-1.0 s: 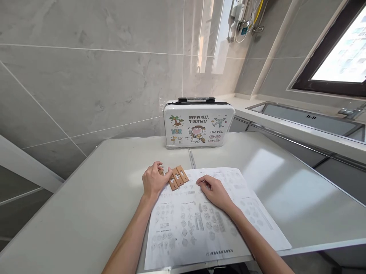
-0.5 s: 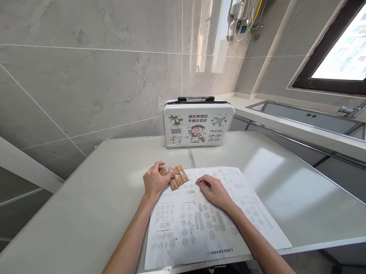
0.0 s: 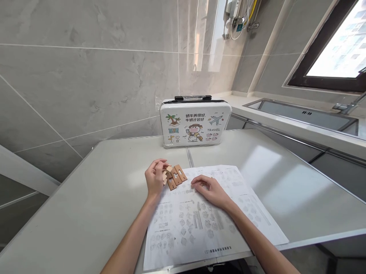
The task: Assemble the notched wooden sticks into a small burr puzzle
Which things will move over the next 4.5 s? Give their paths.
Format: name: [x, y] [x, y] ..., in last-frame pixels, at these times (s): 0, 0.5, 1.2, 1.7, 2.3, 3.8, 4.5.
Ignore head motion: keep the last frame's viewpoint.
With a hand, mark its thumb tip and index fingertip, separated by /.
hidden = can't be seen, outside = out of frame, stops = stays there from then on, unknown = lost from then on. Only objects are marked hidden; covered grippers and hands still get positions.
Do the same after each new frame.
notched wooden burr sticks: [166, 174] [193, 194] [204, 181] [203, 177] [210, 177] [208, 172] [200, 171]
left hand: [162, 161]/[167, 163] [200, 197]/[203, 183] [206, 188]/[204, 170] [197, 177]/[195, 166] [184, 167]/[196, 181] [199, 180]/[199, 188] [193, 175]/[197, 186]
right hand: [195, 184]/[192, 185] [195, 191]/[190, 190] [205, 173]/[202, 177] [206, 169]/[206, 178] [212, 165]/[208, 171] [215, 164]/[210, 167] [205, 173]/[200, 169]

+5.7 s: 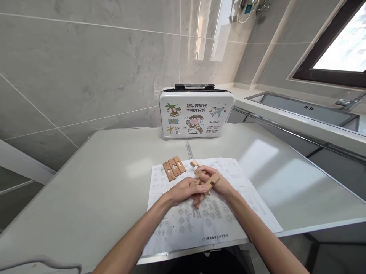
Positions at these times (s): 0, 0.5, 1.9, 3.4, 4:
notched wooden burr sticks: [201, 173] [212, 162] [203, 169] stops
left hand: [210, 189]/[204, 199] [210, 186]/[202, 184] [203, 174]/[201, 167] [206, 174]/[200, 170] [209, 177]/[206, 174]
right hand: [198, 175]/[197, 176] [220, 156]/[213, 160] [205, 165]/[208, 172] stops

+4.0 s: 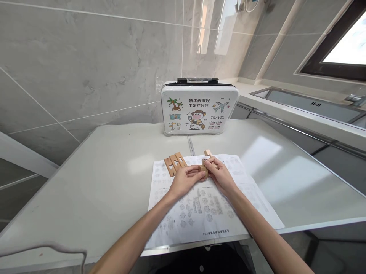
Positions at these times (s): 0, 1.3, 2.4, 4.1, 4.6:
notched wooden burr sticks: [205, 164] [201, 165] [197, 161] [198, 164] [199, 167]
left hand: [210, 173]/[207, 170] [201, 166]/[202, 160] [191, 158]/[192, 154] [202, 170]/[199, 154] [206, 177]/[201, 156]
right hand: [205, 162]/[208, 167] [205, 161]/[205, 167] [208, 158]/[205, 157] [205, 160]/[194, 164] [205, 161]/[195, 166]

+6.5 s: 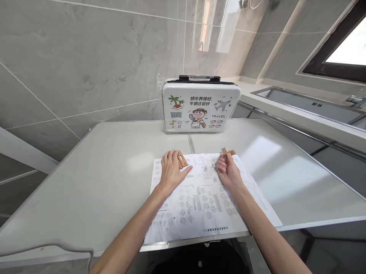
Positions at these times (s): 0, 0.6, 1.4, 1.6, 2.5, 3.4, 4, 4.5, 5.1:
flat notched wooden slat: hidden hidden hidden hidden [179, 168] [179, 152] [192, 163] [192, 164] [195, 158]
flat notched wooden slat: hidden [179, 164] [187, 173] [185, 172] [189, 172] stops
flat slotted wooden slat: [182, 160] [183, 161] [194, 170] [194, 170] [195, 167] [202, 158] [201, 160] [200, 162] [200, 156]
left hand: [191, 167]/[182, 152] [190, 166]/[181, 151] [202, 184]/[198, 157] [198, 186]/[194, 155] [186, 166]/[177, 161] [180, 153]/[180, 156] [195, 162]/[192, 165] [196, 163]/[192, 167] [192, 157]/[190, 164]
right hand: [227, 150]/[224, 157] [233, 156]/[232, 155] [205, 160]/[206, 164] [198, 166]/[200, 166] [191, 176]/[196, 159] [199, 167]/[204, 150] [198, 169]/[201, 150] [201, 169]/[197, 153] [203, 164]/[199, 153]

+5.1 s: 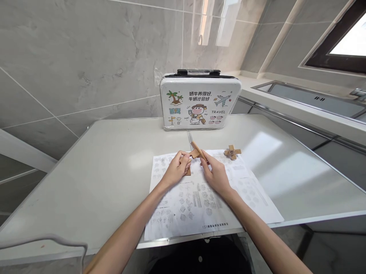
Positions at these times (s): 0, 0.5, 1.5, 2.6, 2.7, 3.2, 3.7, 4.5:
flat notched wooden slat: [193, 155] [193, 155] [192, 155] [193, 154] [193, 155] [197, 156] [182, 150] [179, 148]
flat slotted wooden slat: [199, 152] [199, 152] [197, 153] [193, 156] [193, 156] [196, 159] [183, 149] [179, 145]
left hand: [191, 154]/[189, 161] [190, 154]/[188, 161] [190, 153]/[188, 160] [191, 154]/[189, 160] [191, 154]/[189, 160] [195, 158]/[193, 164] [182, 148]/[181, 155] [179, 149]/[180, 150]
right hand: [203, 160]/[198, 150] [202, 162]/[199, 148] [200, 163]/[196, 150] [198, 165]/[192, 151] [198, 164]/[192, 151] [199, 163]/[193, 153] [191, 169]/[191, 160] [192, 173]/[194, 167]

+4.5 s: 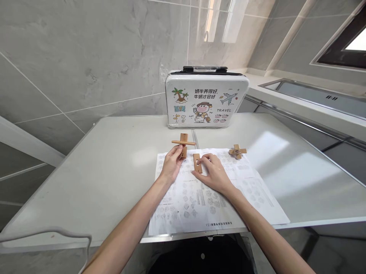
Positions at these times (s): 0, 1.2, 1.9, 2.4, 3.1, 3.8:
flat notched wooden slat: [184, 145] [186, 146] [192, 155] [201, 154] [200, 157] [198, 154]
flat notched wooden slat: [197, 164] [208, 145] [204, 149] [202, 150] [201, 154] [202, 150]
flat slotted wooden slat: [184, 142] [186, 142] [191, 148] [201, 151] [199, 154] [198, 154]
left hand: [183, 146]/[184, 147] [186, 146]/[188, 150] [195, 151]/[196, 156] [201, 156]/[202, 162] [199, 161]/[193, 168] [195, 151]/[197, 163]
right hand: [195, 171]/[198, 165] [215, 151]/[215, 150] [213, 153]/[211, 152] [210, 154]/[209, 152] [209, 158]/[211, 160] [206, 157]/[208, 158]

